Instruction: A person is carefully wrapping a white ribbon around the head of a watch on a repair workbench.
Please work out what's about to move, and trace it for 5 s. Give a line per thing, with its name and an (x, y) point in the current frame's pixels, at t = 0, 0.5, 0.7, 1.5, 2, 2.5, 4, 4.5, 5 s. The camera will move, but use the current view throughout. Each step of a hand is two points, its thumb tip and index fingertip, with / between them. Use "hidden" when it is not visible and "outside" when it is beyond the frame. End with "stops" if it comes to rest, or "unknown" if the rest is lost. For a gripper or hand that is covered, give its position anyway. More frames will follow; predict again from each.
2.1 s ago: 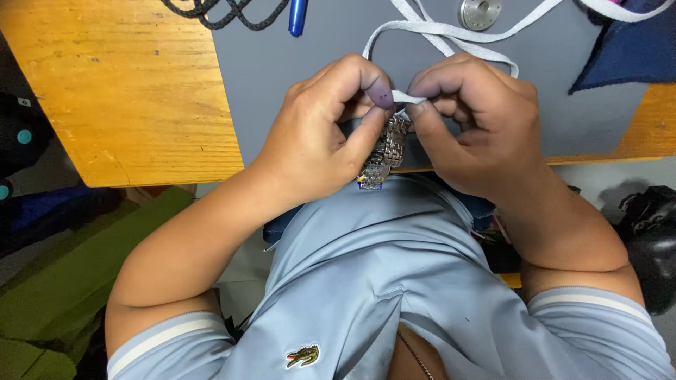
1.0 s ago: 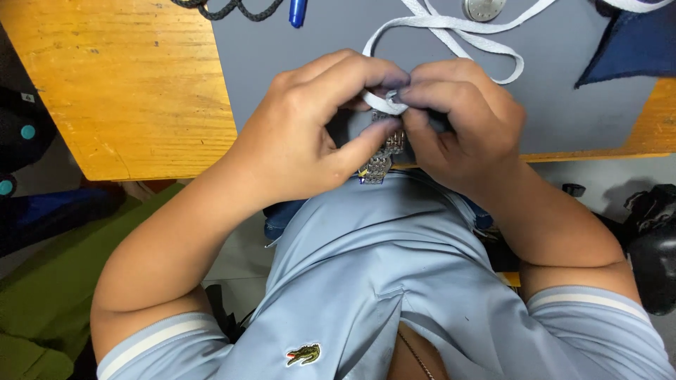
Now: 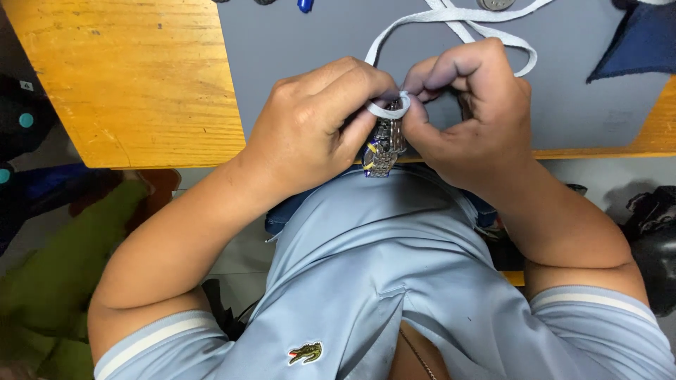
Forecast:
long flat white ribbon: (433, 17) (430, 17) (431, 16) (437, 22) (439, 23) (431, 45) (444, 17) stops
left hand: (366, 98)/(389, 95) (356, 106)/(371, 106) (356, 107)/(371, 106) (380, 108)/(402, 105) (387, 109)/(399, 103) (361, 116)/(352, 113) (341, 260)/(339, 252) (349, 195)/(340, 179) (400, 222)/(400, 202)
right hand: (413, 98)/(442, 80) (412, 96)/(453, 96) (413, 94)/(452, 97) (426, 95)/(426, 75) (415, 87)/(414, 95) (444, 82)/(444, 82) unknown

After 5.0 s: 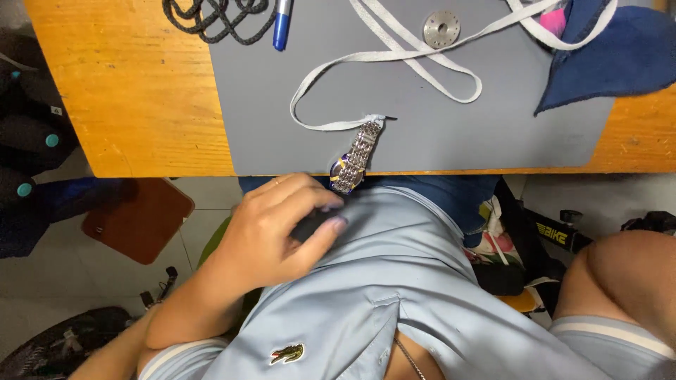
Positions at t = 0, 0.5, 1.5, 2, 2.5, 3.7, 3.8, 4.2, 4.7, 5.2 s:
silver metal watch with yellow rubber bands: (357, 156) (361, 158) (440, 13) (419, 53) (434, 100) (419, 97) (421, 81) outside outside outside
long flat white ribbon: (407, 55) (407, 55) outside (524, 18) (515, 55) (430, 66) (434, 59) (460, 35) (444, 33) (455, 25)
left hand: (341, 227)/(345, 210) (370, 170)/(345, 151) outside (466, 61)/(445, 48) (451, 78)/(467, 84) (467, 85)/(454, 104) (463, 67)/(454, 83) outside outside outside

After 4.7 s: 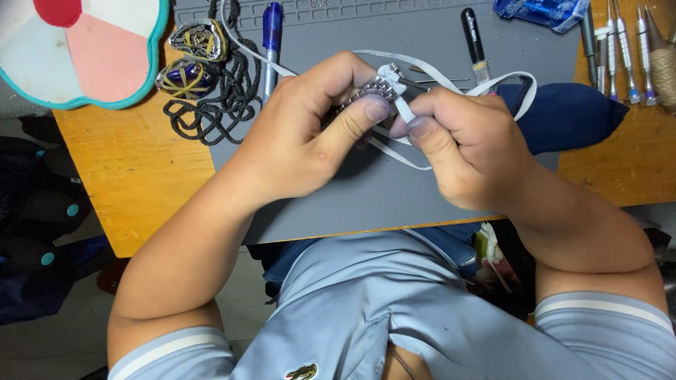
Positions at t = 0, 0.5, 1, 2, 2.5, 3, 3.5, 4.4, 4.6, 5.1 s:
silver metal watch with yellow rubber bands: (368, 93) (369, 101) (375, 101) (378, 123) (432, 160) (394, 164) (362, 134) (350, 109) (353, 112) (391, 99)
long flat white ribbon: (406, 112) (412, 105) (409, 112) (439, 77) (441, 78) (451, 95) (399, 124) (397, 115) (404, 112) (395, 107)
left hand: (379, 106)/(374, 109) (381, 111)/(394, 95) (378, 106)/(377, 83) (385, 130)/(390, 126) (397, 157)/(415, 143) (402, 168)/(415, 144) (396, 145)/(398, 121) (382, 107)/(381, 94) (380, 109)/(377, 98) (367, 108)/(380, 86)
right hand: (410, 123)/(399, 132) (426, 112)/(414, 136) (417, 120)/(399, 134) (459, 84)/(437, 113) (461, 70)/(442, 107) (493, 32)/(463, 60) (416, 123)/(422, 120) (408, 126)/(416, 134) (414, 121)/(418, 130) (403, 106)/(413, 119)

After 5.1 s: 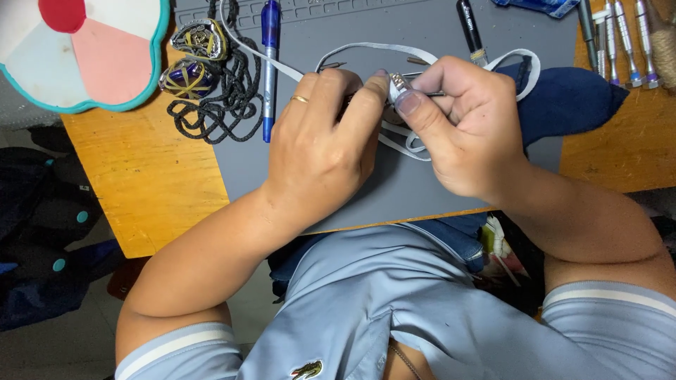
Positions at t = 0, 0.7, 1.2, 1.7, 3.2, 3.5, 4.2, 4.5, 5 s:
silver metal watch with yellow rubber bands: (393, 88) (387, 129) (393, 88) (372, 100) (427, 175) (362, 153) (371, 64) (366, 86) (396, 82)
long flat white ribbon: (397, 95) (408, 100) (409, 91) (401, 98) hidden (417, 135) (390, 96) (396, 90) (392, 84)
left hand: (370, 96)/(382, 74) (390, 116)/(404, 135) (393, 98)/(397, 102) (384, 104)/(379, 110) (404, 167)/(391, 159) (392, 165)/(401, 142) (369, 70)/(365, 93) (381, 88)/(368, 81) (386, 103)/(383, 70)
right hand: (406, 95)/(415, 108) (424, 104)/(424, 90) (422, 98)/(423, 113) (411, 108)/(413, 125) unknown

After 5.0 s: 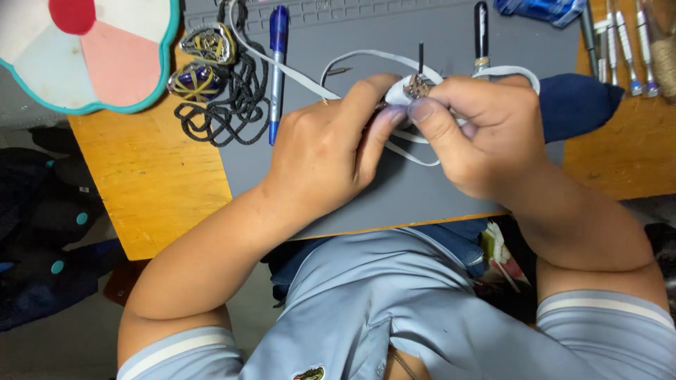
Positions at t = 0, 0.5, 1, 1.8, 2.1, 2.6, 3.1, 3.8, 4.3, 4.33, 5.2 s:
silver metal watch with yellow rubber bands: (404, 93) (409, 134) (399, 128) (398, 116) (413, 100) (398, 97) (397, 57) (407, 59) (414, 74) (416, 74) (465, 70)
long flat white ribbon: (399, 95) (414, 106) (404, 118) (413, 117) (405, 108) (387, 111) (389, 78) (395, 89) (386, 95) (386, 96) (401, 125)
left hand: (394, 114)/(391, 82) (405, 125)/(405, 123) (396, 132)/(416, 84) (396, 125)/(401, 99) (402, 117)/(402, 92) (395, 129)/(391, 101) (378, 87)/(389, 81) (365, 96)/(389, 79) (364, 99)/(396, 91) (364, 99)/(398, 91) (385, 129)/(402, 135)
right hand: (416, 102)/(424, 128) (424, 106)/(435, 120) (411, 121)/(430, 127) (415, 138)/(426, 124) (401, 133)/(424, 106) (423, 111)/(408, 98) (405, 120)/(407, 86) (412, 108)/(409, 103) (406, 107)/(394, 130) (405, 107)/(393, 129) (449, 82)/(444, 62)

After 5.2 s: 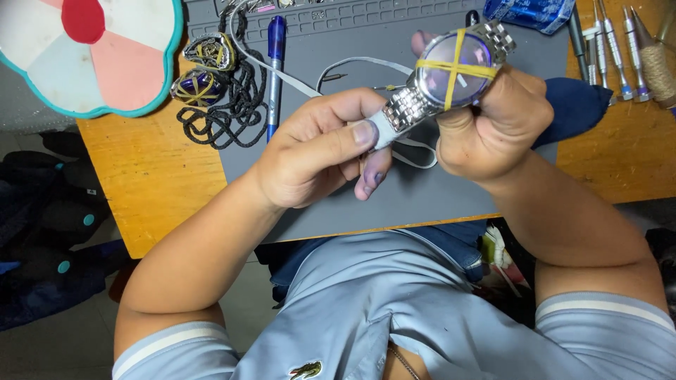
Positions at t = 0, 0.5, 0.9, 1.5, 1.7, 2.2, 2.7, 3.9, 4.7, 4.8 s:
silver metal watch with yellow rubber bands: (444, 78) (432, 97) (429, 102) (432, 74) (435, 92) (437, 119) (446, 147) (461, 93) (443, 88) (449, 88)
long flat white ribbon: (384, 130) (396, 157) (405, 148) (398, 132) (389, 144) (380, 152) (372, 167) (406, 125) (394, 132) (396, 132)
left hand: (367, 133)/(386, 139) (374, 132)/(374, 150) (377, 136)/(384, 154) (364, 119)/(384, 116) (367, 124)/(383, 130) (372, 126)/(384, 145) (369, 140)/(380, 151) (384, 125)/(387, 97) (378, 138)/(367, 114) (382, 141)/(367, 115)
right hand: (430, 89)/(426, 70) (420, 118)/(420, 89) (418, 109)/(417, 89) (425, 128)/(421, 124) (409, 139)/(396, 134) (402, 149)/(390, 145) (400, 158)/(397, 127) (417, 145)/(421, 152) (403, 166)/(397, 173) (406, 161)/(404, 169)

